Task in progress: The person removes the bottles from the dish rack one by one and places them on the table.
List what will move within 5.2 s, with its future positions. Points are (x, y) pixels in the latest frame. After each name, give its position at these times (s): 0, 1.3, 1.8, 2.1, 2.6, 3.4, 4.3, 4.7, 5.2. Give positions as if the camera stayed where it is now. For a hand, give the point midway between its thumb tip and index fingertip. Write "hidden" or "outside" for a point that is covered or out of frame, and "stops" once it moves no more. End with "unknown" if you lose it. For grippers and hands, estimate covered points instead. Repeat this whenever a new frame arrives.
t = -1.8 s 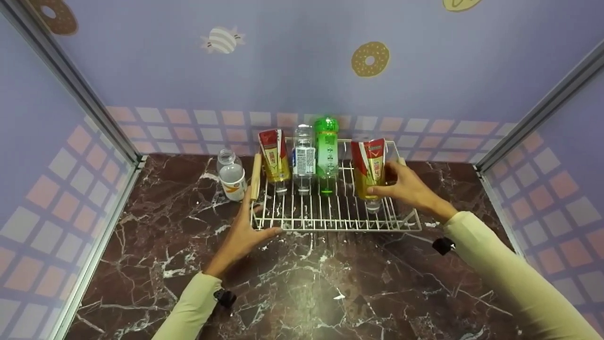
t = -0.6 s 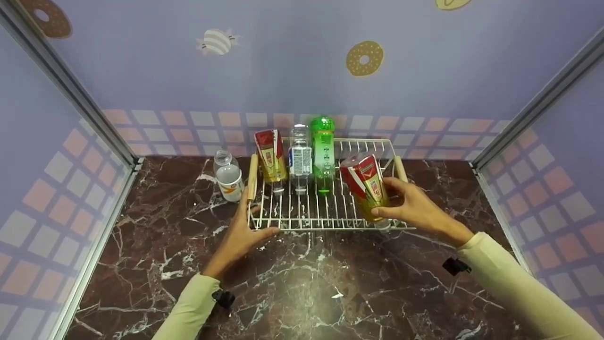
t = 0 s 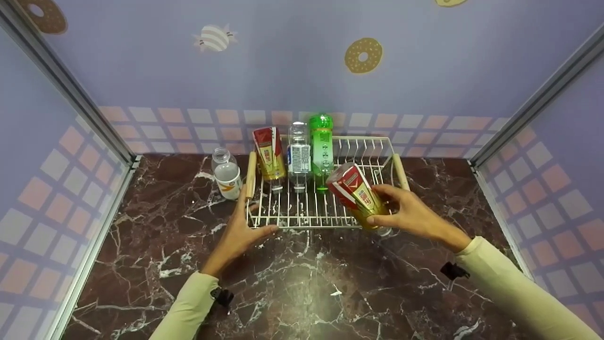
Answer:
red and yellow labeled bottle: (359, 197) (348, 213) (345, 217) (343, 221) (342, 224) (343, 228) (342, 231) (341, 234) (338, 236)
left hand: (257, 201) (258, 200) (257, 201) (257, 201) (257, 201) (253, 207) (261, 213) (281, 221) (305, 230)
right hand: (366, 201) (355, 215) (354, 219) (352, 220) (350, 223) (350, 225) (350, 227) (349, 230) (346, 234)

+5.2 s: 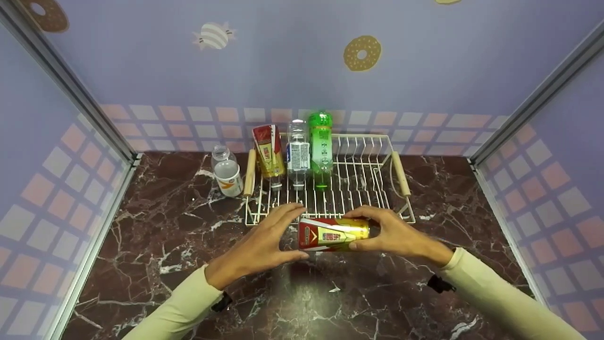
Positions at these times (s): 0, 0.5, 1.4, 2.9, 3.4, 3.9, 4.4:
red and yellow labeled bottle: (336, 233) (334, 237) (334, 240) (328, 244) (325, 245) (320, 244) (308, 242)
left hand: (303, 227) (312, 231) (322, 241) (326, 248) (321, 245) (313, 244) (302, 241)
right hand: (344, 230) (342, 233) (342, 237) (334, 241) (334, 240) (337, 237) (340, 233)

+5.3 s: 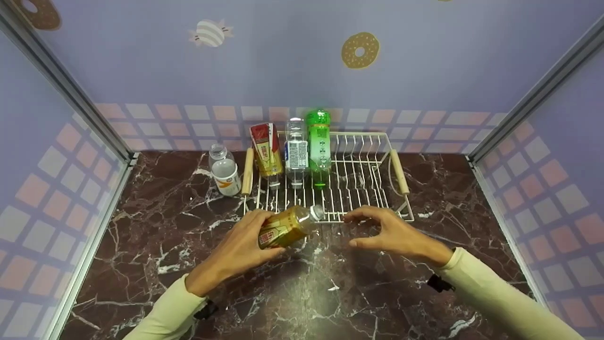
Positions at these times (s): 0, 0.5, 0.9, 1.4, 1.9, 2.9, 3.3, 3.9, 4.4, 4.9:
red and yellow labeled bottle: (285, 228) (269, 222) (248, 215) (225, 207) (214, 202) (205, 196) stops
left hand: (276, 230) (262, 226) (243, 220) (220, 211) (210, 205) (202, 197) (204, 192) stops

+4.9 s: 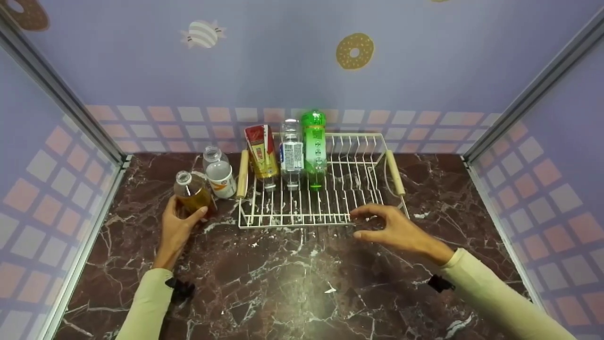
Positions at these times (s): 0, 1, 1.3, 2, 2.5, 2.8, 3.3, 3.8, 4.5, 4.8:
left hand: (195, 195) (185, 208) (189, 216) (218, 217) (232, 211) (236, 208) (241, 203) (246, 200) unknown
right hand: (350, 221) (352, 220) (352, 218) (354, 211) (356, 209) (355, 209) (354, 208) (354, 207) (356, 194) (354, 178)

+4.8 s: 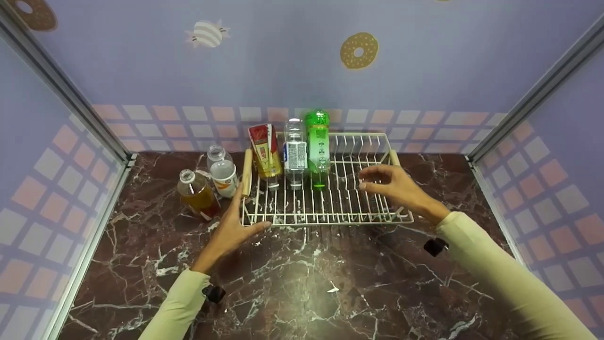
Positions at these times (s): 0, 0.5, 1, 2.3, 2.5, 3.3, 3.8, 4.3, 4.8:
green plastic bottle: (318, 148) (318, 148) (318, 148) (318, 148) (318, 148) (317, 148) (317, 148) (331, 141) (344, 144)
right hand: (357, 178) (349, 163) (341, 159) (326, 156) (322, 158) (314, 155) (314, 153) (331, 146) (338, 157)

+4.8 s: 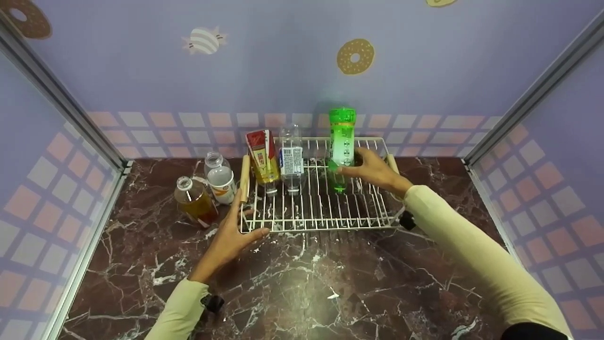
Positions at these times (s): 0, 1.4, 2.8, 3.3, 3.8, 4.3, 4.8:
green plastic bottle: (342, 149) (367, 169) (339, 203) (338, 212) (332, 222) (328, 228) (324, 233)
left hand: (251, 204) (251, 204) (250, 203) (248, 205) (244, 209) (248, 214) (261, 219)
right hand: (336, 162) (369, 182) (360, 204) (358, 210) (352, 217) (347, 221) (343, 224)

